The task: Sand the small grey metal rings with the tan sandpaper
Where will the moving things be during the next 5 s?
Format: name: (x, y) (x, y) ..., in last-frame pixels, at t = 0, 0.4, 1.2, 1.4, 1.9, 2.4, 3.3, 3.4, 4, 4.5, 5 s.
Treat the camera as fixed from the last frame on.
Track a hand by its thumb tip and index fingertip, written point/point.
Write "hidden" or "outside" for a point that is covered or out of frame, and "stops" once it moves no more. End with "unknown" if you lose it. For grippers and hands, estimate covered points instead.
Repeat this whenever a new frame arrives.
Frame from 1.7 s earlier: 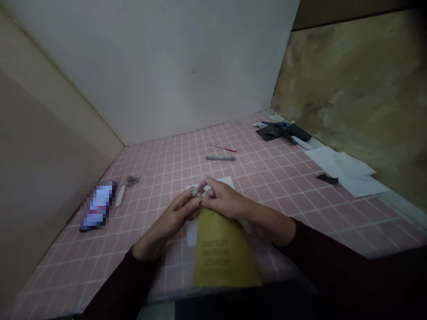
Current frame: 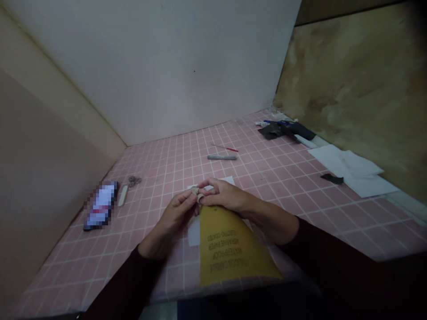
tan sandpaper sheet: (231, 247) (230, 246) (230, 250) (227, 246) (227, 252) (226, 241) (228, 244) (224, 257) (226, 256) (225, 252) (228, 239)
left hand: (199, 195)/(206, 196) (201, 202)/(207, 202) (203, 202)/(204, 203) (203, 199)/(201, 203) (202, 201)/(202, 204) (199, 199)/(199, 202) (200, 201)/(201, 204) (200, 202)/(201, 205) (202, 204)/(202, 210) (201, 202)/(201, 206) (196, 195)/(197, 205)
right hand: (199, 204)/(198, 191) (202, 205)/(198, 192) (203, 206)/(195, 191) (205, 203)/(195, 181) (201, 206)/(194, 189) (198, 204)/(193, 191) (199, 206)/(193, 193) (199, 207)/(193, 192) (202, 208)/(194, 190) (200, 207)/(194, 192) (207, 190)/(206, 188)

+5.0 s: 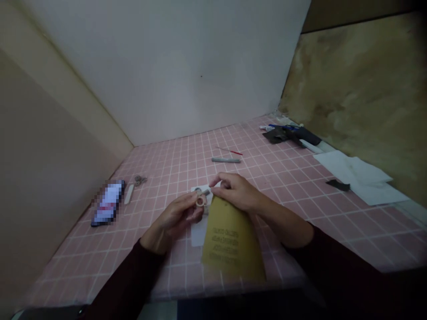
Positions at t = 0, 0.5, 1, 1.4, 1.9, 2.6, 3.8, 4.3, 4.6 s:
tan sandpaper sheet: (231, 240) (234, 245) (229, 245) (227, 245) (231, 245) (228, 249) (272, 202) (254, 220) (229, 242)
small grey metal ring: (200, 202) (200, 199) (201, 197) (205, 200) (203, 198) (202, 200) (196, 191) (200, 193) (203, 195)
left hand: (200, 195)/(202, 205) (198, 194)/(202, 202) (200, 193)/(203, 201) (203, 194)/(203, 202) (203, 193)/(200, 200) (206, 197)/(203, 199) (199, 191)/(204, 186) (200, 193)/(205, 187) (201, 195)/(208, 190)
right hand: (212, 192)/(210, 190) (202, 200)/(199, 195) (202, 201)/(203, 199) (199, 197)/(207, 200) (200, 195)/(208, 200) (199, 201)/(208, 202) (220, 176)/(221, 182) (208, 190)/(218, 193) (203, 197)/(212, 198)

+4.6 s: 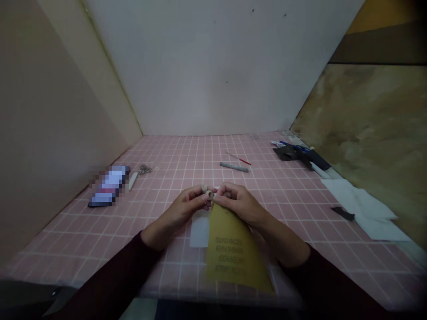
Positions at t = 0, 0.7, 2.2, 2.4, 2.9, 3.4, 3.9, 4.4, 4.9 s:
tan sandpaper sheet: (234, 249) (233, 251) (235, 254) (230, 248) (228, 251) (240, 248) (243, 251) (238, 253) (239, 253)
left hand: (211, 196)/(217, 193) (215, 201)/(214, 205) (216, 203)/(209, 210) (215, 204)/(207, 212) (214, 201)/(207, 211) (215, 207)/(217, 203) (216, 208)/(217, 203) (215, 207)/(215, 206) (214, 203)/(216, 203)
right hand: (213, 199)/(220, 201) (214, 200)/(219, 197) (212, 205)/(222, 210) (213, 205)/(224, 210) (213, 204)/(217, 205) (215, 207)/(218, 205) (217, 210)/(220, 208) (212, 206)/(218, 206) (213, 209)/(220, 204)

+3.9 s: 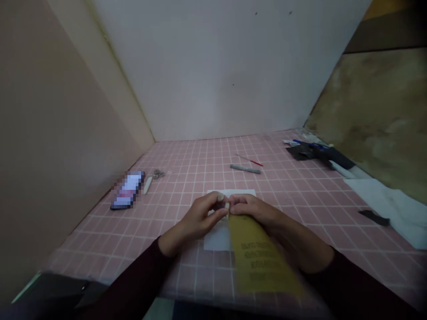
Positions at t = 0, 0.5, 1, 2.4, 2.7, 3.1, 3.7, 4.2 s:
tan sandpaper sheet: (259, 256) (253, 257) (254, 258) (241, 259) (256, 256) (255, 256) (238, 260) (238, 257)
left hand: (228, 211)/(229, 206) (228, 210)/(228, 209) (226, 206)/(228, 206) (229, 210)/(223, 213) (230, 213)/(225, 212) (230, 212)/(225, 211) (229, 211)/(223, 212) (229, 207)/(219, 210)
right hand: (230, 213)/(232, 211) (224, 209)/(231, 209) (226, 212)/(232, 207) (223, 213)/(233, 205) stops

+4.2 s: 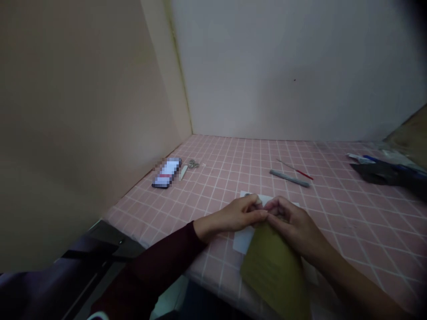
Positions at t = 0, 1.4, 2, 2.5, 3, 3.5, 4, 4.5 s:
tan sandpaper sheet: (276, 270) (292, 288) (283, 275) (284, 285) (299, 292) (290, 288) (286, 285) (279, 273)
right hand: (262, 215)/(266, 213) (264, 220)/(265, 210) (265, 217)/(270, 205) (264, 220)/(268, 210) (264, 222)/(265, 213) (263, 220)/(269, 214) (266, 221)/(273, 215) (259, 211)/(267, 220)

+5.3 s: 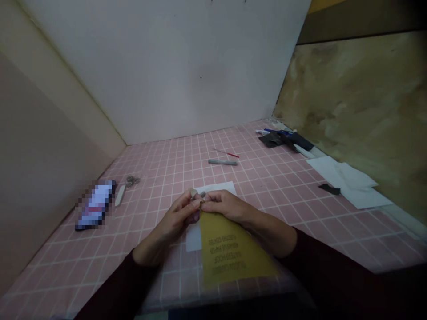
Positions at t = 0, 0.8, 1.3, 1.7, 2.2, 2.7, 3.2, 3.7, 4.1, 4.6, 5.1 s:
tan sandpaper sheet: (231, 249) (234, 257) (241, 245) (237, 245) (227, 254) (226, 259) (231, 239) (231, 255) (229, 258) (236, 245) (227, 263)
left hand: (202, 201)/(199, 205) (204, 207)/(201, 210) stops
right hand: (199, 207)/(208, 209) (199, 212)/(205, 216) (199, 213)/(203, 219) (200, 212)/(203, 218) (205, 209)/(205, 213) (200, 212)/(208, 215) (205, 215)/(206, 217) (202, 214)/(208, 214) (203, 214)/(209, 214) (201, 214)/(207, 216) (200, 212)/(208, 213)

